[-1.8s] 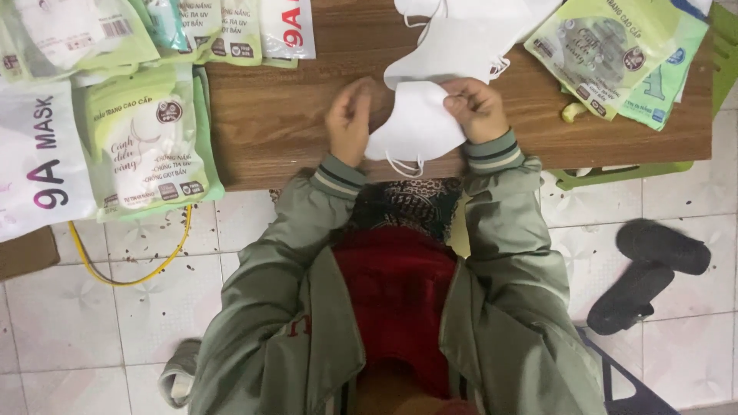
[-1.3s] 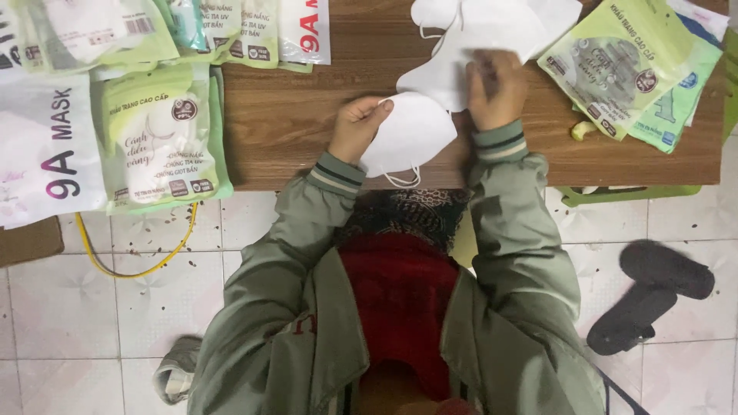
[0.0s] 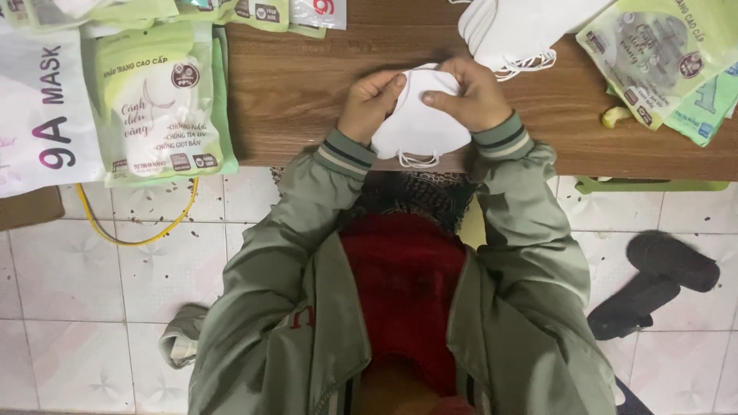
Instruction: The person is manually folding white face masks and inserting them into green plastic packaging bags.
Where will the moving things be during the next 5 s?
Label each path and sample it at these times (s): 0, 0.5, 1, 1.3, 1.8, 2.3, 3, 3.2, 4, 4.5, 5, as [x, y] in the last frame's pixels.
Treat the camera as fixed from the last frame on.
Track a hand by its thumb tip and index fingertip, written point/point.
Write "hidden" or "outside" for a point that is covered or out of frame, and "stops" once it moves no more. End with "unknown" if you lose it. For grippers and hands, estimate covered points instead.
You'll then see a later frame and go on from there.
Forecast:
stack of white face masks: [415, 118] [414, 124] [425, 106] [424, 106] [424, 105] [421, 105] [418, 116] [418, 115] [423, 107] stops
white face mask: hidden hidden [510, 30] [507, 26] [509, 24] [512, 20] [424, 111] [423, 112] hidden hidden hidden
right hand: [424, 97]/[435, 82] [409, 103]/[426, 82] outside [504, 8]/outside [502, 8]/outside outside [436, 77]/[439, 75] [432, 79]/[434, 75] [504, 11]/outside [502, 14]/outside [497, 20]/outside

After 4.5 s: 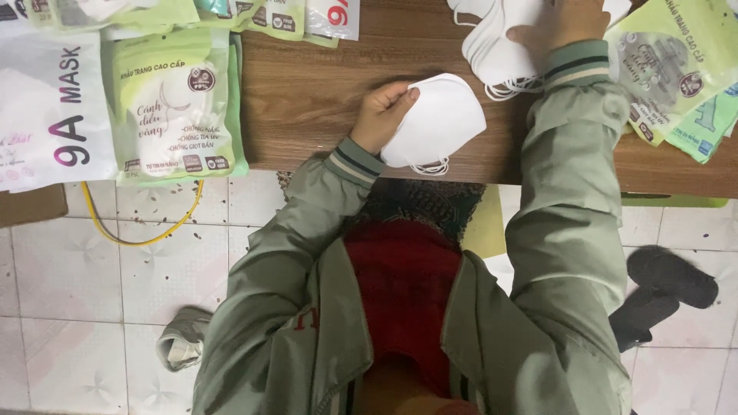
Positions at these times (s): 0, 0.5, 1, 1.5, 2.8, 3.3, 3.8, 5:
white face mask: [510, 46] [510, 50] [514, 50] [527, 50] [436, 115] [432, 122] hidden hidden
right hand: [512, 31]/outside [507, 37]/[535, 4] [542, 33]/[546, 22] [529, 34]/[568, 18] [446, 85]/[452, 75] [438, 89]/[442, 79] [518, 30]/outside unknown

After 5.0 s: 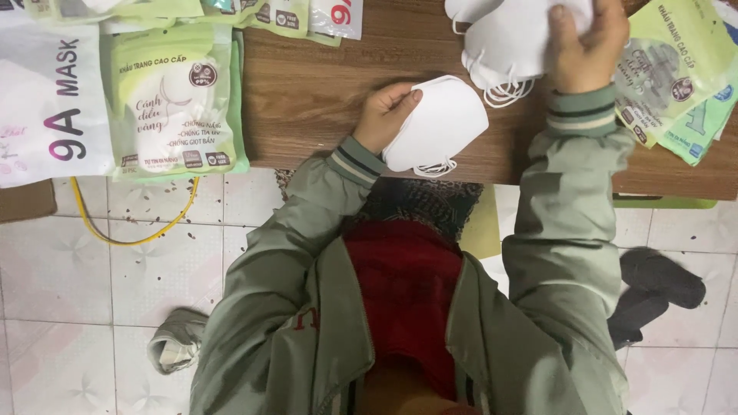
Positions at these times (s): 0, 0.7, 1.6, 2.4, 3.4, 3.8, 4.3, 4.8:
white face mask: hidden hidden [497, 54] [509, 41] [530, 88] [436, 125] hidden hidden
left hand: [419, 94]/[427, 89] [416, 93]/[424, 86] [417, 92]/[422, 85] [417, 94]/[423, 88] [418, 106]/[427, 99] [421, 98]/[424, 104] [421, 98]/[420, 105] [422, 78]/[425, 87]

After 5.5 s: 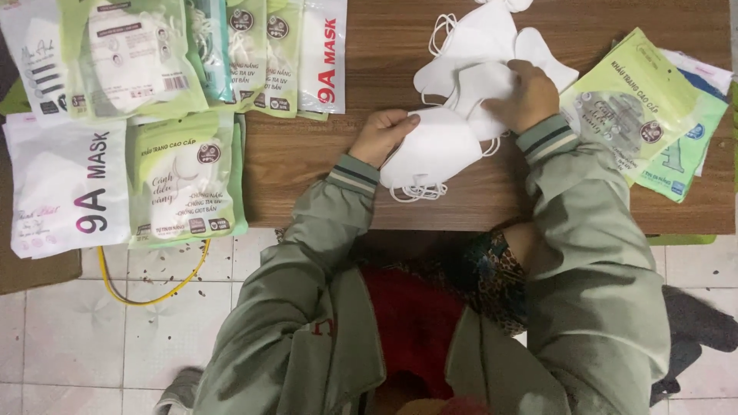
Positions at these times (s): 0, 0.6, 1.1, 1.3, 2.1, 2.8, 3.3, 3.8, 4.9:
stack of white face masks: [430, 148] [426, 154] [419, 153] [422, 149] [423, 134] [429, 141] stops
white face mask: [484, 97] [492, 87] [455, 123] [436, 132] [421, 113] hidden hidden hidden hidden
white face mask: hidden hidden hidden hidden hidden [484, 92] [485, 93] [496, 93] [433, 127]
left hand: [419, 119]/[422, 127] [418, 125]/[418, 135] [407, 112]/[415, 113] [406, 109]/[414, 114] [386, 93]/[398, 89] [401, 105]/[405, 118] [411, 115]/[417, 117] [409, 111]/[416, 116] [405, 105]/[413, 105]
right hand: [486, 104]/[510, 65] [543, 61]/[535, 53] [484, 98]/[478, 96] [465, 105]/[465, 108] [471, 90]/[468, 90] [482, 107]/[515, 61] [508, 80]/[515, 75] [536, 50]/[528, 37] [456, 97]/[460, 99]

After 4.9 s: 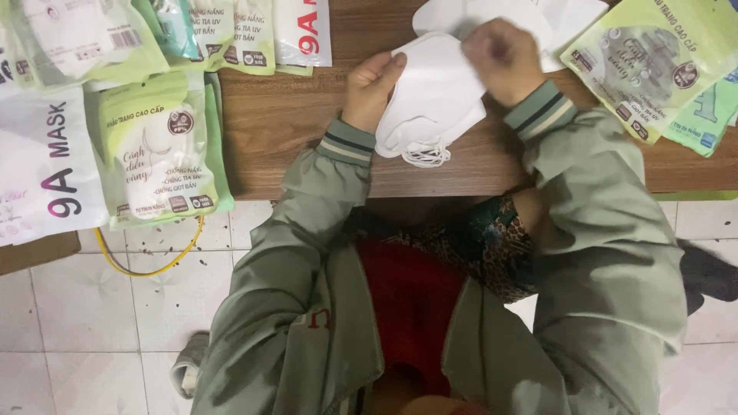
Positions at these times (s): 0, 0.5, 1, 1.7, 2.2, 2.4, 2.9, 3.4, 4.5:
white face mask: hidden [489, 28] [491, 28] [507, 25] [495, 25] [495, 26] [495, 25] [496, 22] [506, 24]
left hand: [402, 58]/[412, 58] [398, 58]/[410, 60] [401, 58]/[411, 63] [406, 62]/[413, 62] [407, 63]/[415, 61] [407, 62]/[415, 64] [403, 61]/[411, 60] [405, 63]/[411, 60] [411, 80]/[417, 69]
right hand: [463, 44]/[468, 47] [491, 49]/outside [491, 45]/[522, 11] outside [503, 40]/outside [502, 40]/outside [501, 40]/outside [500, 40]/outside outside

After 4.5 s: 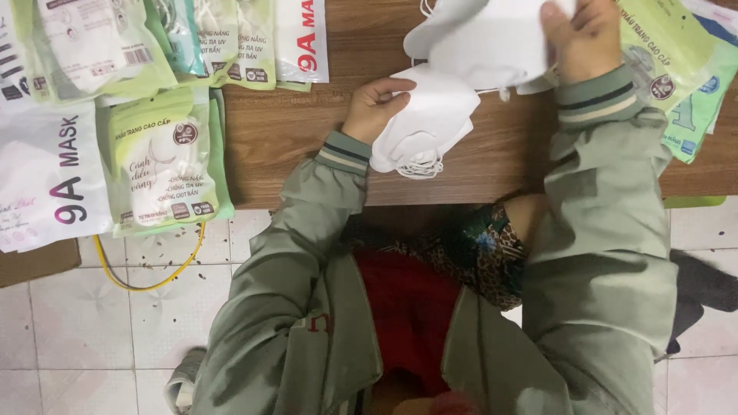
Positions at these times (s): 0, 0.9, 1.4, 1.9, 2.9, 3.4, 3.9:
white face mask: [494, 44] [432, 109] hidden hidden hidden hidden hidden
white face mask: hidden [484, 51] [478, 54] [490, 38] [425, 109] hidden hidden
right hand: [539, 2]/[545, 19] [493, 53]/[519, 19] [494, 60]/[525, 46] [524, 17]/[537, 27] [434, 113]/[431, 85] [489, 58]/[523, 25] [487, 57]/[520, 34]

